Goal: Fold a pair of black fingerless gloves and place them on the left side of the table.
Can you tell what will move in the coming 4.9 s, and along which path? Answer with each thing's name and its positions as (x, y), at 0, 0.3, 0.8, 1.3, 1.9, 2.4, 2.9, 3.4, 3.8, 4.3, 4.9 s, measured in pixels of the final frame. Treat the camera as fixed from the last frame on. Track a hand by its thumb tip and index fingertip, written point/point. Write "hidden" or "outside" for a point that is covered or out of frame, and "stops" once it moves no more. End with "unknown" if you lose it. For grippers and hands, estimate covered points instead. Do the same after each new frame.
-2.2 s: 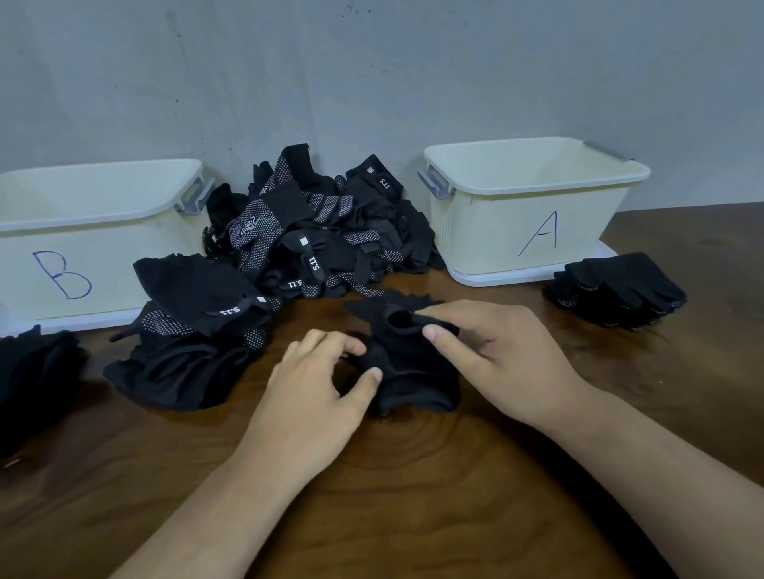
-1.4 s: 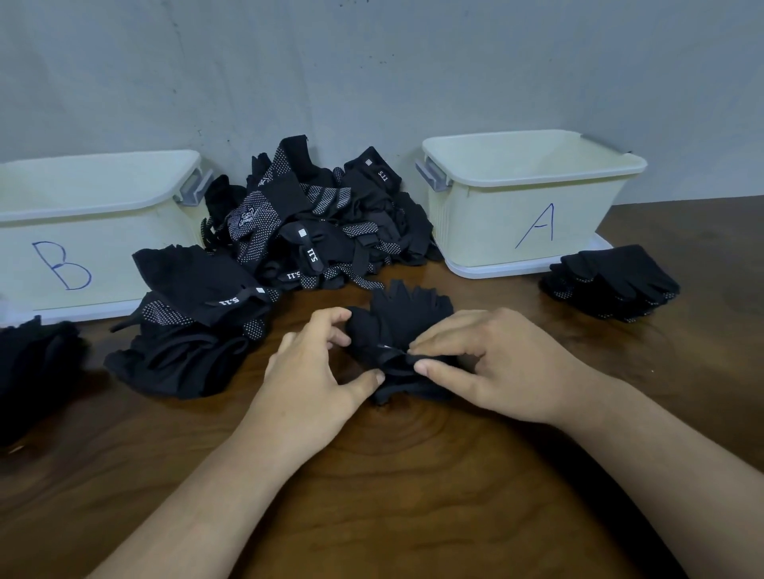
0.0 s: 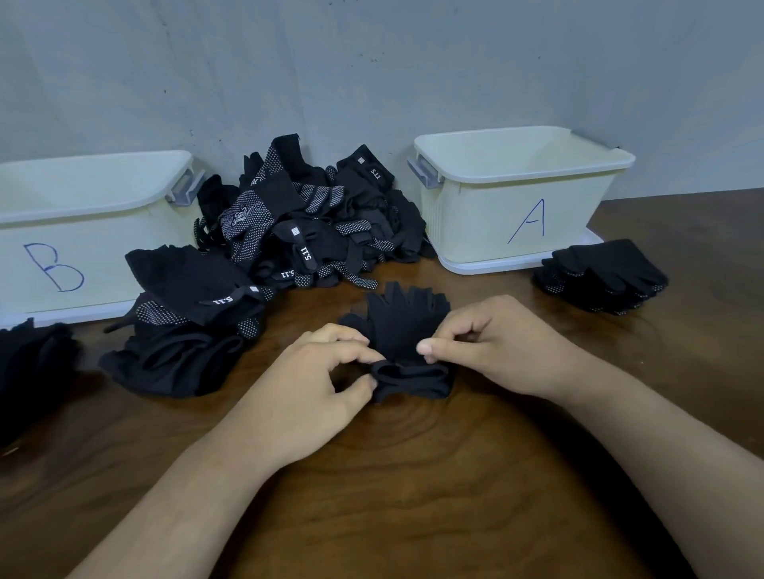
pair of black fingerless gloves: (403, 338) (402, 345) (405, 346) (407, 341) (395, 318) (391, 297) (394, 303) (352, 291) (118, 284) outside (0, 367)
left hand: (375, 373)/(391, 362) (390, 353)/(378, 368) (384, 352)/(365, 312) (384, 353)/(362, 309) (382, 331)/(321, 275) (358, 297)/(365, 281) (359, 301)/(356, 245) (332, 324)/(307, 246) (56, 323)/(8, 220) outside outside
right hand: (422, 345)/(435, 361) (410, 363)/(387, 331) (433, 319)/(432, 290) (436, 297)/(453, 288) (409, 349)/(400, 277) (408, 338)/(409, 251) (400, 346)/(405, 259) (376, 331)/(373, 245) (151, 311)/(125, 218) outside outside/(25, 318)

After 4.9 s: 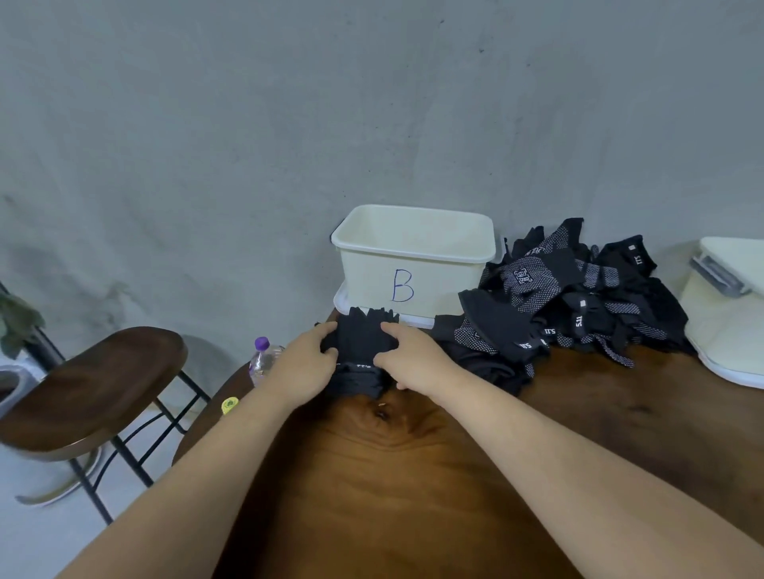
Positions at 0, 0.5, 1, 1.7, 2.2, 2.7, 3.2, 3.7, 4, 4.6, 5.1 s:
pair of black fingerless gloves: (357, 341) (391, 337) (365, 339) stops
black fingerless glove: (501, 324) (501, 324) (523, 320) (619, 392) (636, 437) stops
black fingerless glove: (590, 316) (590, 316) (590, 316) (590, 316) (590, 316) (590, 316) (585, 314) (583, 315) (602, 296) (646, 290) (652, 351)
left hand: (331, 349)/(335, 322) (383, 336)/(390, 323) (496, 359)/(493, 340) (630, 415)/(628, 420) (636, 425)/(622, 404) (602, 390)/(599, 374) (608, 393)/(602, 377) (617, 401)/(606, 382) (617, 401)/(609, 382) (617, 401)/(608, 381) (654, 417)/(629, 389)
right hand: (380, 355)/(384, 316) (441, 360)/(428, 331) (559, 331)/(553, 321) (659, 413)/(650, 407) (647, 415)/(642, 400) (582, 345)/(560, 316) (585, 345)/(577, 314) (578, 336)/(578, 327) (619, 299)/(610, 301) (695, 265)/(686, 274) (701, 327)/(676, 329)

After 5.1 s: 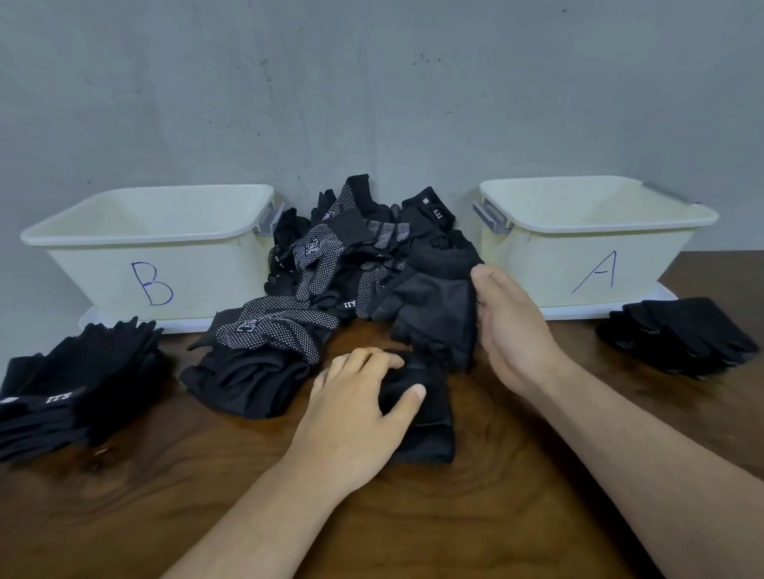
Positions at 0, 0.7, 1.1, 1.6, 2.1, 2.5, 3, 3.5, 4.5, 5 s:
black fingerless glove: (423, 409) (423, 409) (423, 409) (423, 409) (423, 409) (423, 409) (449, 407) (440, 408) (439, 455) (439, 455)
black fingerless glove: (432, 304) (397, 303) (388, 347) (394, 309) (394, 321) (414, 275) (427, 285) (432, 309) (430, 385) (431, 388)
left hand: (422, 380)/(408, 352) (383, 323)/(351, 278) (343, 301)/(344, 303) (359, 293)/(369, 303) (350, 305)/(350, 328) (334, 309)/(337, 315) (449, 417)/(442, 385) (399, 390)/(396, 382) (371, 382)/(371, 395) (370, 381)/(372, 390)
right hand: (470, 268)/(452, 276) (430, 252)/(412, 273) (381, 303)/(373, 294) (409, 271)/(397, 261) (413, 277)/(406, 272) (443, 250)/(430, 232) (455, 270)/(446, 255) (460, 299)/(448, 285) (446, 409)/(428, 398) (453, 426)/(438, 416)

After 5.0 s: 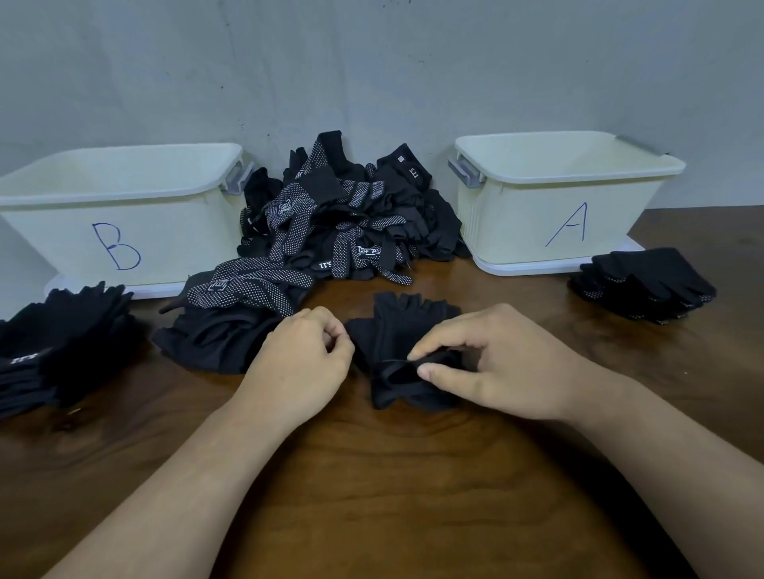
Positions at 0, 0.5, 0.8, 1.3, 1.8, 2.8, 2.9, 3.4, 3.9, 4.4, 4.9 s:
black fingerless glove: (402, 337) (403, 342) (409, 345) (411, 348) (415, 348) (422, 348) (422, 347) (413, 348) (410, 294) (407, 293) (214, 252)
left hand: (344, 335)/(346, 343) (342, 321)/(353, 325) (371, 318)/(389, 308) (391, 363)/(407, 327) (390, 362)/(408, 325) (393, 362)/(411, 326) (393, 364)/(411, 325) (393, 366)/(404, 317) (353, 290)/(330, 242) (377, 331)/(375, 258) (187, 293)/(151, 201)
right hand: (423, 370)/(408, 362) (432, 378)/(438, 384) (432, 374)/(434, 381) (423, 361)/(423, 358) (432, 392)/(417, 331) (440, 319)/(457, 331) (442, 310)/(456, 323) (420, 352)/(412, 315) (436, 324)/(437, 255) (428, 321)/(426, 249) (251, 270)/(251, 199)

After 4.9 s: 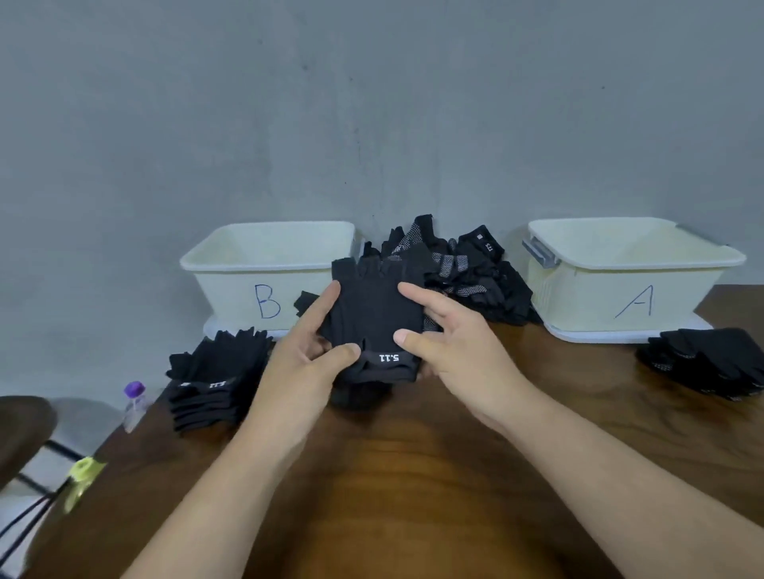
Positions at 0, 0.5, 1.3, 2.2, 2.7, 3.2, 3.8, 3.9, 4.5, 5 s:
black fingerless glove: (374, 320) (211, 325) (217, 350) (223, 345) stops
black glove with white dots: (360, 337) (360, 337) (360, 337) (360, 337) (421, 321) (458, 344) stops
black fingerless glove: hidden hidden hidden (354, 366) (354, 366) (366, 343) (488, 383) (491, 393) (491, 438) (485, 440)
black fingerless glove: hidden hidden hidden hidden hidden hidden (377, 356) (377, 356) (377, 356) (393, 338)
left hand: (359, 349)/(340, 285) (173, 348)/(196, 317) (180, 369)/(195, 334) (297, 383)/(323, 342) (332, 390)/(346, 354) (360, 362)/(365, 354) (512, 414)/(510, 417) (498, 420)/(495, 432) (474, 394)/(466, 407) (387, 363)/(387, 363)
right hand: (399, 334)/(399, 283) (229, 328)/(241, 304) (232, 359)/(244, 336) (397, 359)/(386, 339) (447, 312)/(442, 297) (491, 355)/(482, 319) (526, 353)/(512, 347) (514, 364)/(515, 348) (498, 392)/(517, 398) (494, 398)/(480, 391)

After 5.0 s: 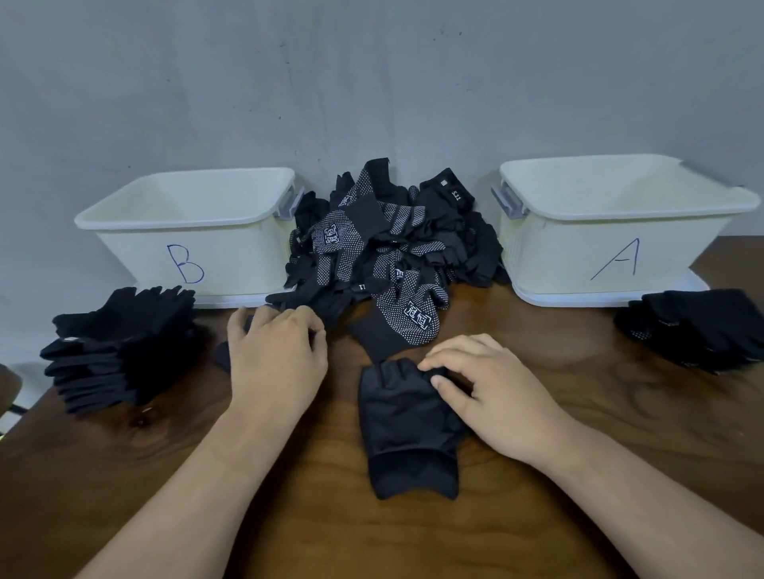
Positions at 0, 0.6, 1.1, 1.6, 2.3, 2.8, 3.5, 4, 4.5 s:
black fingerless glove: (310, 308) (341, 313) (377, 330) (343, 283) (309, 305) stops
black fingerless glove: hidden hidden hidden hidden (478, 257) (479, 258) (438, 251) (425, 330) (432, 320)
left hand: (317, 335)/(316, 335) (288, 284)/(292, 292) (361, 319)/(358, 321) (320, 308)/(321, 260) (350, 332)/(343, 313) (370, 330)/(384, 318) (362, 331)/(370, 309) (365, 343)/(374, 318) (373, 348)/(381, 325)
right hand: (434, 375)/(420, 366) (440, 367)/(424, 356) (454, 353)/(438, 338) (444, 365)/(421, 338) (471, 314)/(469, 278) (478, 283)/(481, 252) (450, 247)/(443, 212) (450, 292)/(430, 276) (455, 278)/(442, 268)

